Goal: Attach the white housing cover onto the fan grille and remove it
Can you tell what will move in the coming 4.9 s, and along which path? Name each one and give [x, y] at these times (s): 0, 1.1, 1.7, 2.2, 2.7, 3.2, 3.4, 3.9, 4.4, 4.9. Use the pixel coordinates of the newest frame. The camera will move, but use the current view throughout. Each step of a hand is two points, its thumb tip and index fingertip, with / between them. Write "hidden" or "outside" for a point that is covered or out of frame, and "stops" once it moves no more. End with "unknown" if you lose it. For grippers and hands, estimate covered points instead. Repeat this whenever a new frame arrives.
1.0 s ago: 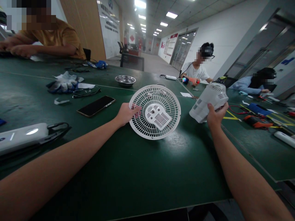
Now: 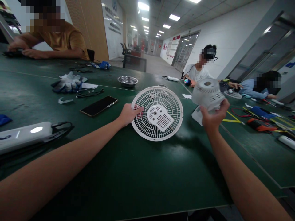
white round fan grille with motor: [157, 114] [157, 113] [150, 120] [148, 125] [148, 124] [147, 127] [146, 130] [145, 137] [144, 136] [152, 136]
white vented housing cover: [207, 95] hidden [173, 106] [173, 106] [174, 108] [162, 108] [159, 112] [158, 117] [158, 116] [160, 115]
left hand: [144, 108]/[143, 110] [144, 108]/[143, 110] [133, 95]/[140, 107] [141, 106]/[141, 109] [141, 106]/[141, 109] [141, 98]/[144, 102] [151, 108]/[153, 105] [151, 127]/[154, 112] [149, 127]/[154, 112] [153, 131]/[159, 97]
right hand: [199, 107]/[217, 98] [170, 111]/[160, 119] [168, 120]/[172, 111] [167, 120]/[174, 108] [173, 114]/[181, 105] [166, 119]/[174, 102] [162, 123]/[169, 104] [161, 129]/[165, 104] [159, 129]/[162, 104] [164, 129]/[168, 104]

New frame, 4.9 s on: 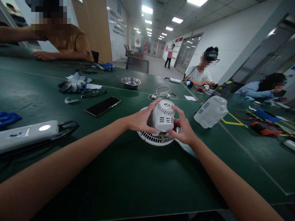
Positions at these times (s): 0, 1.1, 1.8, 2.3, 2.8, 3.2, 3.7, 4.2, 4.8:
white round fan grille with motor: [154, 136] [154, 136] [153, 126] [163, 112] [161, 113] [156, 111] stops
white vented housing cover: [163, 116] [162, 117] [168, 112] [174, 111] [192, 109] [189, 114] [189, 114] [189, 114] hidden
stack of white housing covers: [211, 112] [211, 112] [211, 112] [211, 112] [211, 112] [211, 112] [212, 108] [224, 95] [212, 102]
left hand: [156, 132]/[162, 98] [157, 132]/[162, 102] [145, 103]/[147, 107] [149, 106]/[148, 109] [148, 107]/[146, 110] [144, 107]/[143, 108] stops
right hand: [167, 130]/[170, 106] [167, 132]/[168, 109] [168, 125]/[176, 105] [176, 114]/[170, 116] [187, 114]/[195, 104] [191, 114]/[199, 105] [201, 115]/[217, 110] [207, 105]/[225, 103] [206, 108]/[219, 106]

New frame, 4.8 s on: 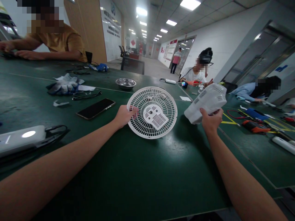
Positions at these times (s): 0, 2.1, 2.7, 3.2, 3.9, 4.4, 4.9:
white round fan grille with motor: [152, 113] [152, 113] [152, 113] [152, 113] [149, 124] [147, 127] [147, 127]
white vented housing cover with label: hidden [191, 99] [173, 113] [173, 110] stops
stack of white housing covers: [206, 104] [201, 112] stops
left hand: [139, 109]/[138, 110] [139, 109]/[138, 110] [139, 109]/[138, 111] [139, 109]/[139, 110] [131, 98]/[138, 112] [141, 110]/[142, 112] [141, 109]/[140, 109]
right hand: [200, 109]/[213, 107] [190, 111]/[206, 101] [172, 118]/[180, 112] [166, 114]/[155, 122] [163, 126]/[169, 111] [170, 120]/[173, 108] [170, 115]/[178, 107]

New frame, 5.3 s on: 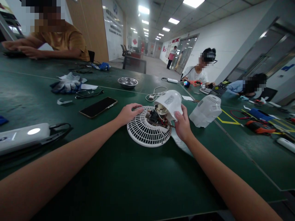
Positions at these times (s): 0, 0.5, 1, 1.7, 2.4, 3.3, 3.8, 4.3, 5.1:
white round fan grille with motor: [149, 126] [148, 130] [148, 136] [148, 140] [147, 140] [153, 139] [153, 139] [152, 126] [164, 116]
white vented housing cover with label: [170, 104] [160, 113] [162, 118] [161, 120] [161, 120] [161, 120] [163, 119] [166, 113] [175, 112]
left hand: [144, 109]/[143, 106] [145, 107]/[149, 107] [157, 122]/[157, 114] [155, 129]/[157, 117] [154, 131]/[157, 116] [157, 134]/[163, 105] [159, 132]/[162, 104] [142, 106]/[143, 108] [149, 113]/[146, 115]
right hand: [176, 111]/[177, 103] [163, 123]/[168, 106] [165, 127]/[166, 110] [163, 129]/[165, 110] [161, 131]/[165, 108] [166, 134]/[166, 109] [161, 133]/[168, 107] [165, 126]/[174, 104] [176, 113]/[175, 106]

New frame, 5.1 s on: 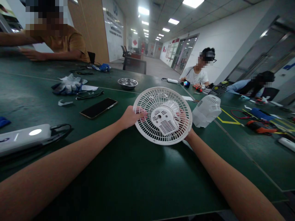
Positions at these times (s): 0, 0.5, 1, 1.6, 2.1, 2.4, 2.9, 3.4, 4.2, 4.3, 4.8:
white round fan grille with motor: [163, 116] [156, 114] stops
white vented housing cover with label: [174, 112] [187, 114] [187, 117] [187, 117] hidden hidden hidden hidden hidden hidden hidden
white vented housing cover with label: hidden hidden hidden hidden hidden hidden [217, 100] [221, 97] [174, 111] stops
stack of white housing covers: [206, 111] [206, 111] [207, 109] [211, 99] [208, 104] [210, 107] [209, 111] [205, 111] stops
right hand: [176, 113]/[174, 106] [186, 115]/[190, 108] [195, 115]/[207, 113] [195, 105]/[210, 103] [198, 109]/[212, 107] [203, 110]/[217, 107] [208, 108]/[223, 103] [211, 107]/[230, 102] [176, 115]/[181, 111] [177, 113]/[179, 112] [169, 115]/[161, 121]

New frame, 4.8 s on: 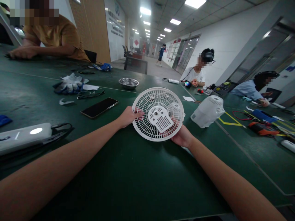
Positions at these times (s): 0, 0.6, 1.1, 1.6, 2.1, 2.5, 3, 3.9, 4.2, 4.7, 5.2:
white round fan grille with motor: [158, 114] [160, 113] [149, 126] [149, 125] [148, 129] [148, 134] [148, 140] stops
white vented housing cover with label: [176, 112] [176, 112] [176, 112] [177, 107] [164, 110] [161, 117] stops
left hand: [145, 113]/[144, 114] [131, 97]/[142, 109] [142, 109]/[144, 111] [142, 109]/[143, 105] [147, 111]/[151, 104] [155, 126]/[153, 113] [155, 128]/[156, 117] [155, 129]/[155, 118] [154, 127]/[155, 116] [156, 138]/[158, 99] [155, 137]/[159, 99]
right hand: [170, 116]/[162, 121] [173, 117]/[177, 114] [174, 117]/[179, 109] [184, 108]/[180, 110] [166, 123]/[175, 104] [165, 128]/[170, 108] [163, 128]/[166, 113] [162, 130]/[165, 112] [160, 128]/[165, 110] [164, 134]/[165, 109] [165, 135]/[164, 111]

